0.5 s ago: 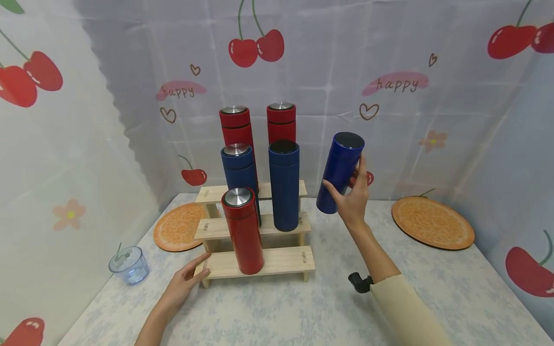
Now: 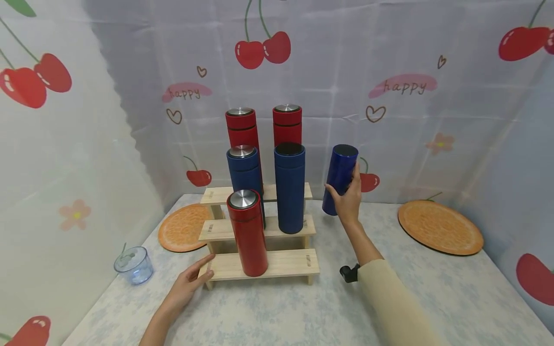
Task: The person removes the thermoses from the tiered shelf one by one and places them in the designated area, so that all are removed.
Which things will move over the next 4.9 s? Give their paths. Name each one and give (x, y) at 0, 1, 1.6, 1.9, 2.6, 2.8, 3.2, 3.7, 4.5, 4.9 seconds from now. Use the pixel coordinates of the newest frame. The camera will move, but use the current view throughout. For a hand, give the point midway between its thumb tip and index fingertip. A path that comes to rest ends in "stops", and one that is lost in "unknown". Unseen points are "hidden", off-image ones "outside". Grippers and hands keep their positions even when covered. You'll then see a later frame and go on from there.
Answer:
glossy blue thermos with black lid: (339, 180) (331, 192) stops
glossy red thermos with steel lid: (249, 234) (249, 234) (249, 234) (249, 234) (248, 233) (248, 233) (258, 234) (337, 195) (369, 166) (362, 184)
right hand: (343, 174) (335, 186) (341, 187) (327, 191) (253, 232) (252, 234) (264, 234) (339, 195) (374, 163) (367, 178)

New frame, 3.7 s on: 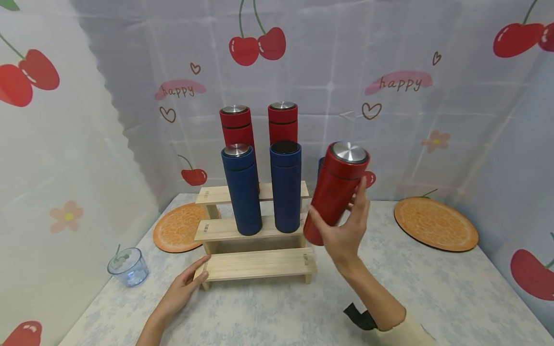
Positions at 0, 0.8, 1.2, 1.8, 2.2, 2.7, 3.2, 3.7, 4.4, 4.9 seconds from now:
glossy red thermos with steel lid: (334, 194) (365, 164) (359, 182) (356, 190) stops
matte navy thermos with black lid: (287, 187) (287, 187) (287, 187) (287, 187) (287, 187) (287, 187) (287, 187) (288, 188) (352, 167) (409, 160)
right hand: (336, 193) (370, 160) (363, 176) (360, 186) (363, 188) (343, 177) (295, 190) (292, 193) (352, 179) (409, 164)

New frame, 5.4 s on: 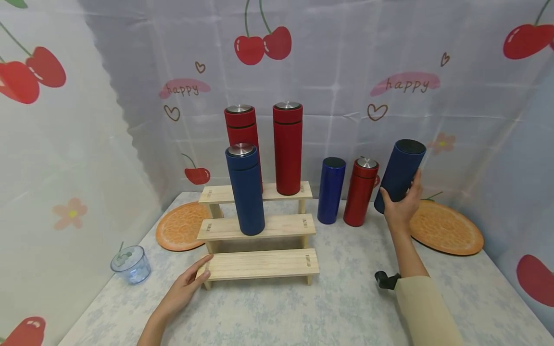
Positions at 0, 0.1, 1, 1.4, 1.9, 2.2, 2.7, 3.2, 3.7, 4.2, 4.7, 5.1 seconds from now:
matte navy thermos with black lid: (398, 177) (396, 182) (394, 192) (390, 191) stops
matte navy thermos with steel lid: (247, 189) (247, 189) (247, 189) (247, 189) (247, 189) (247, 189) (246, 190) (246, 189) (257, 194) (318, 193) (401, 195) (405, 206)
right hand: (402, 179) (400, 183) (400, 197) (404, 197) (342, 177) (289, 185) (254, 200) (252, 200) (262, 204) (321, 202) (401, 203) (409, 212)

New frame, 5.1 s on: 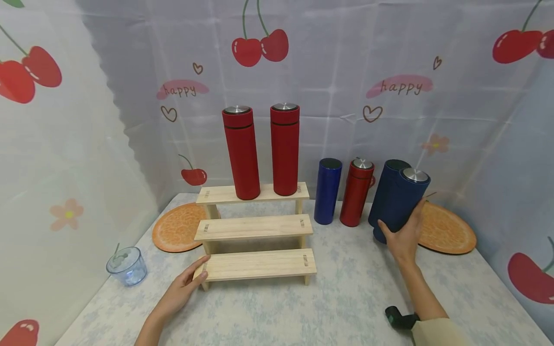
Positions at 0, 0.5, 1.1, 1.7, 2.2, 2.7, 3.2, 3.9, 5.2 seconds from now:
matte red thermos with steel lid: (285, 150) (285, 150) (285, 150) (285, 150) (285, 150) (287, 151) (304, 164) (353, 184) (361, 212)
right hand: (403, 211) (399, 217) (402, 212) (328, 188) (297, 147) (290, 151) (308, 167) (357, 187) (365, 210)

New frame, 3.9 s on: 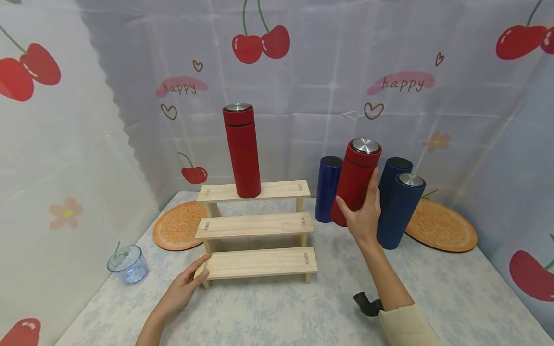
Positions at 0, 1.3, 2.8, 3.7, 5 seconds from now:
matte red thermos with steel lid: (355, 183) (362, 210) stops
matte red thermos with steel lid: (243, 151) (243, 151) (243, 151) (248, 154) (335, 176)
right hand: (358, 185) (366, 208) (262, 146) (254, 155) (340, 182)

